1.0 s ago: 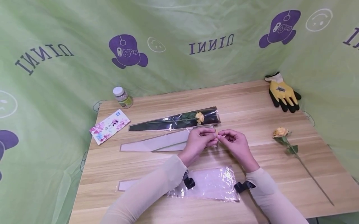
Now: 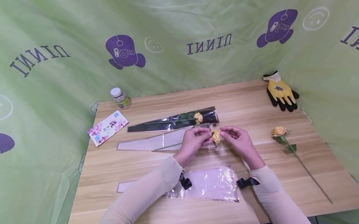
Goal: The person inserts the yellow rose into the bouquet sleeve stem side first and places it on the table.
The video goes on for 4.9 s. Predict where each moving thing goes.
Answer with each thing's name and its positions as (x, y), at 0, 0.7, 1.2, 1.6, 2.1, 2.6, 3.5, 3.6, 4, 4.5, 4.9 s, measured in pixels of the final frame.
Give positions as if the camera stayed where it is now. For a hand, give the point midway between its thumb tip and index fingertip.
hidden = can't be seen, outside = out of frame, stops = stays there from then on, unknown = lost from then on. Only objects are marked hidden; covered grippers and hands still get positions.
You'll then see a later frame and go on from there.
yellow rose: (181, 144) (181, 145) (181, 144) (180, 141) (179, 140) (179, 140) (178, 142) (176, 140) (175, 138) (172, 137) (177, 137)
right hand: (222, 132) (224, 131) (219, 131) (217, 135) (214, 137) (212, 138) (207, 143) (207, 144) (208, 144) (213, 135) (218, 130)

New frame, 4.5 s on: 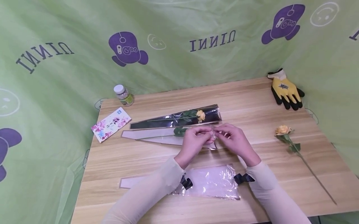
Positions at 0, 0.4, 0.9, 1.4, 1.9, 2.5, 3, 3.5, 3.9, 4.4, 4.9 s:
pink bouquet sleeve: (182, 189) (182, 189) (182, 189) (179, 165) (174, 158) (168, 160) stops
yellow rose: (300, 154) (300, 154) (300, 154) (300, 154) (300, 154) (300, 154) (300, 154) (300, 154) (299, 152) (288, 146) (256, 131)
left hand: (214, 132) (220, 129) (205, 160) (189, 182) (187, 174) (193, 154) (209, 156) (206, 156) (207, 156) (209, 153) (211, 155)
right hand: (215, 133) (221, 129) (232, 141) (231, 165) (228, 164) (220, 161) (211, 165) (281, 134) (301, 144) (290, 141) (271, 127)

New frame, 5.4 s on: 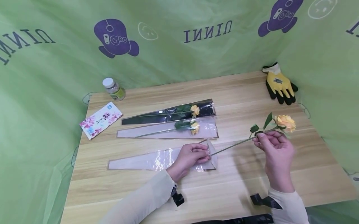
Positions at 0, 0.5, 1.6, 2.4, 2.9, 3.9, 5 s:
yellow rose: (251, 138) (241, 140) (227, 145) (217, 147) (216, 147) (193, 144) hidden
left hand: (208, 152) (209, 153) (211, 151) (213, 148) (215, 147) (210, 148) unknown
right hand: (263, 134) (258, 138) (247, 140) (237, 141) (228, 145) (226, 147) unknown

